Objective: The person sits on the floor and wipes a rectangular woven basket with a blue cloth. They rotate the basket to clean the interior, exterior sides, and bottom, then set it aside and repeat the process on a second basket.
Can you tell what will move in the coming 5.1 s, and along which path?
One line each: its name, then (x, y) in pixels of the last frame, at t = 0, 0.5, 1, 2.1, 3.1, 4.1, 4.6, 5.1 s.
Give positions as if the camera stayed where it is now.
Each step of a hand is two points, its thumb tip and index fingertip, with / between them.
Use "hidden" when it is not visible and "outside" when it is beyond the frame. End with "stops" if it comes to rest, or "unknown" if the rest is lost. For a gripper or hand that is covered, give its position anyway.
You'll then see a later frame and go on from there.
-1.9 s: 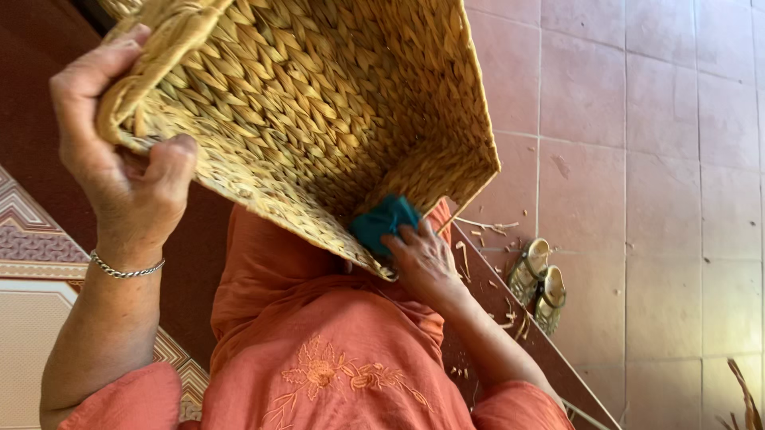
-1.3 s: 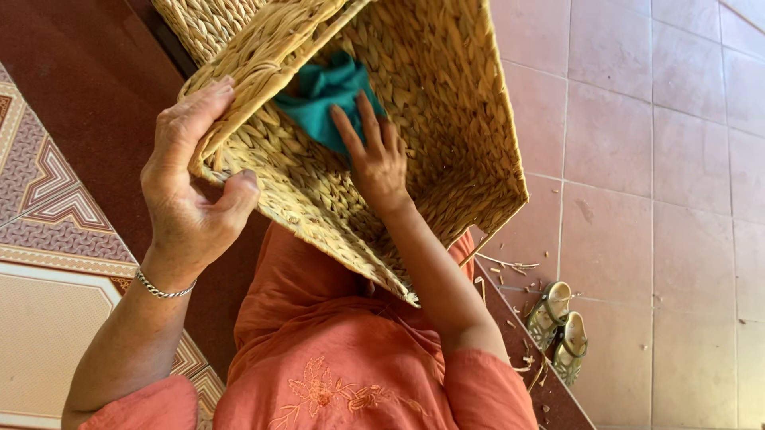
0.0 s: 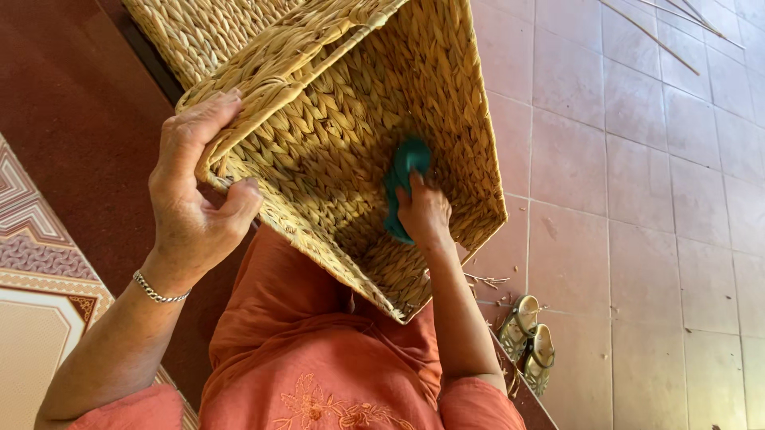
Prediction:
rectangular woven basket: (353, 149) (356, 152) (351, 161) (342, 182) (280, 213) (368, 175) (347, 179) (352, 177)
blue cloth: (406, 185) (333, 162) (335, 171) (308, 170) (287, 251) (420, 202) (323, 236) (298, 232)
left hand: (237, 172)/(236, 109) (224, 176)/(218, 119) (232, 183)/(224, 129) (218, 198)/(189, 152) (158, 262)/(114, 232) (253, 255)/(218, 222) (261, 282)/(252, 269) (256, 293)/(244, 265)
right hand: (401, 195)/(413, 172) (360, 192)/(331, 173) (364, 196)/(355, 169) (353, 189)/(325, 176) (311, 274)/(301, 248) (417, 224)/(428, 197) (333, 252)/(322, 225) (321, 271)/(300, 249)

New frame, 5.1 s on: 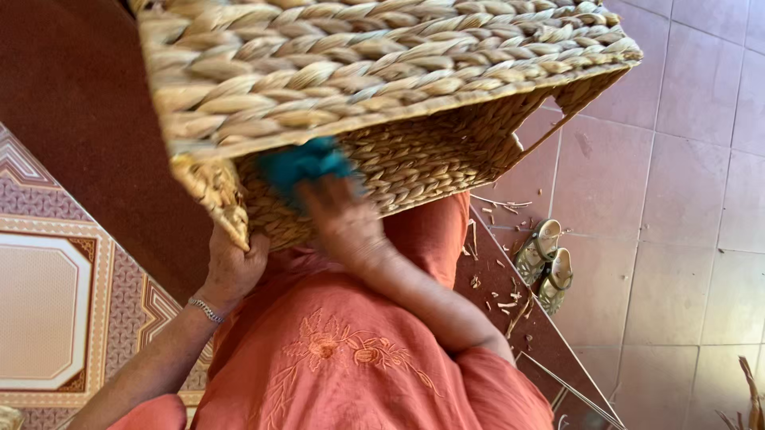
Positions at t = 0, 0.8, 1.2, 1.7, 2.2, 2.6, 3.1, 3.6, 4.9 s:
rectangular woven basket: (371, 107) (352, 112) (349, 108) (349, 103) (351, 94) (347, 90) (359, 89) (396, 92) (381, 138)
blue cloth: (305, 170) (521, 153) (468, 150) (554, 136) (594, 162) (582, 137) (722, 156) (210, 132) (477, 53)
left hand: (259, 233)/(245, 203) (261, 239)/(250, 224) (257, 241)/(247, 226) (257, 236)/(246, 217) (253, 230)/(244, 220) (253, 232)/(245, 213) (261, 232)/(254, 219) (264, 234)/(259, 221) (270, 239)/(270, 232)
right hand: (330, 215)/(307, 190) (518, 165)/(526, 133) (467, 190)/(465, 162) (540, 150)/(573, 118) (579, 182)/(634, 172) (547, 147)/(579, 137) (658, 186)/(683, 175) (305, 200)/(268, 153) (503, 95)/(505, 42)

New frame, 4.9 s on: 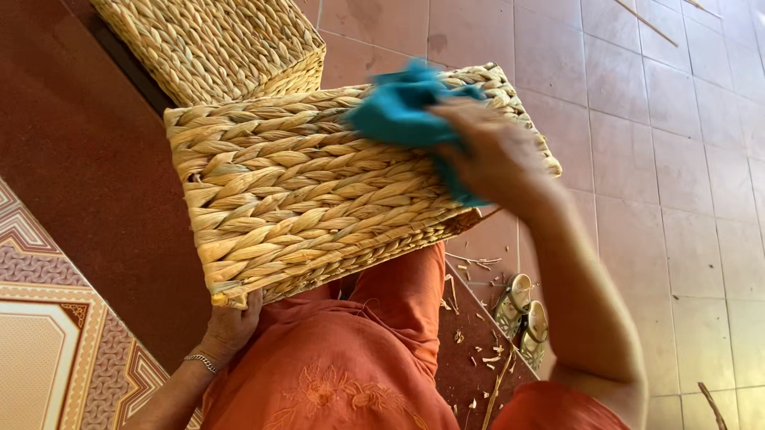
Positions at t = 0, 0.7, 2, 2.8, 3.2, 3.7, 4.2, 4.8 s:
rectangular woven basket: (353, 191) (338, 168) (448, 161) (437, 189) (447, 177) (424, 194) (427, 203) (433, 184)
blue cloth: (412, 117) (503, 222) (586, 238) (439, 195) (405, 224) (491, 125) (429, 174) (378, 231)
left hand: (259, 291)/(258, 285) (251, 285)/(244, 269) (280, 128)/(288, 128) (348, 181)/(365, 191) (370, 177)/(366, 200) (364, 182)/(360, 205) (362, 181)/(363, 200) (347, 170)/(342, 198)
right hand: (435, 142)/(430, 108) (507, 195)/(503, 187) (558, 279)/(575, 257) (434, 212)/(445, 189) (404, 281)/(415, 239) (492, 146)/(512, 122) (440, 193)/(447, 167) (396, 278)/(387, 243)

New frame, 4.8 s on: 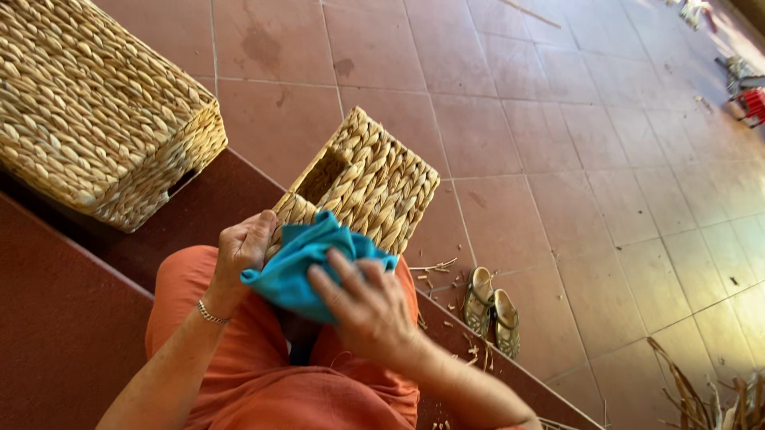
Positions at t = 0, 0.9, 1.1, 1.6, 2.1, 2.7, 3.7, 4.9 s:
rectangular woven basket: (356, 203) (349, 192) (340, 214) (348, 195) (340, 209) (330, 204) (338, 193) (318, 209)
blue cloth: (311, 265) (282, 259) (347, 134) (300, 265) (358, 174) (390, 132) (300, 226) (401, 159)
left hand: (267, 215)/(271, 242) (256, 213)/(273, 238) (262, 217)/(275, 242) (247, 211)/(263, 243) (251, 207)/(246, 244) (246, 211)/(254, 241) (251, 215)/(268, 237) (243, 213)/(249, 244)
right hand: (343, 305)/(321, 275) (325, 265)/(294, 240) (368, 149)/(360, 117) (332, 297)/(315, 266) (377, 202)/(369, 166) (418, 152)/(412, 117) (330, 257)/(310, 230) (408, 174)/(416, 147)

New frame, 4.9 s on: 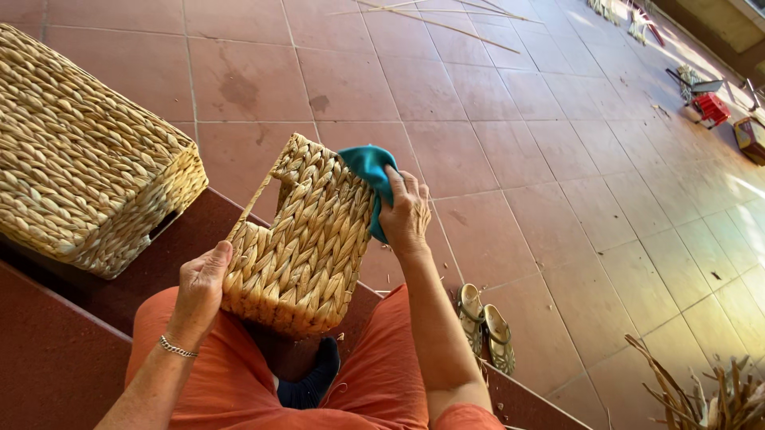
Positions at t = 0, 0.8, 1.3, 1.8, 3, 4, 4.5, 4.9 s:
rectangular woven basket: (299, 233) (281, 227) (238, 223) (225, 231) (241, 263) (231, 258) outside outside
blue cloth: (374, 179) (343, 261) (294, 237) (353, 246) (204, 236) (395, 200) (150, 301) (64, 276)
left hand: (225, 242)/(232, 272) (178, 244)/(203, 247) (139, 303)/(168, 279) (123, 292)/(150, 292) (134, 350)/(159, 339) (106, 382)/(125, 359) outside outside
right hand: (382, 193)/(387, 167) (332, 268)/(342, 249) (308, 258)/(310, 228) (345, 250)/(351, 240) (252, 262)/(222, 238) (387, 199)/(387, 188) (168, 328)/(161, 289) (69, 289)/(64, 265)

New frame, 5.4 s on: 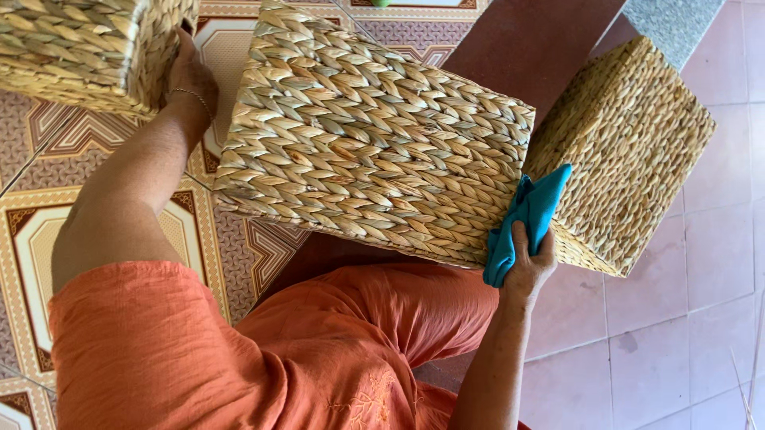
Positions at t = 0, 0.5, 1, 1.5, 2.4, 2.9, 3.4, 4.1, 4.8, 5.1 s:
rectangular woven basket: (373, 137) (372, 152) (385, 153) (380, 154) (362, 176) (437, 243) stops
blue cloth: (526, 221) (525, 220) (533, 221) (536, 204) (516, 199) (424, 185) (593, 187) (548, 184) (580, 204) (572, 210)
rectangular woven basket: (90, 50) (111, 55) (143, 63) (159, 106) (170, 114) (219, 127) (384, 173) (435, 158) (397, 154) (362, 132)
left hand: (205, 107)/(193, 92) (58, 46)/(48, 12) (159, 43)/outside (121, 70)/(67, 48) (125, 142)/(89, 127) (122, 142)/(81, 118) (221, 151)/(200, 83) (283, 153)/(256, 80) (290, 132)/(254, 82) (280, 134)/(242, 88)
right hand: (518, 223)/(527, 217) (516, 225)/(528, 216) (522, 222)/(532, 217) (523, 212)/(548, 201) (504, 213)/(532, 194) (428, 201)/(438, 177) (537, 227)/(560, 201) (539, 177)/(545, 156) (584, 226)/(575, 201) (573, 223)/(561, 216)

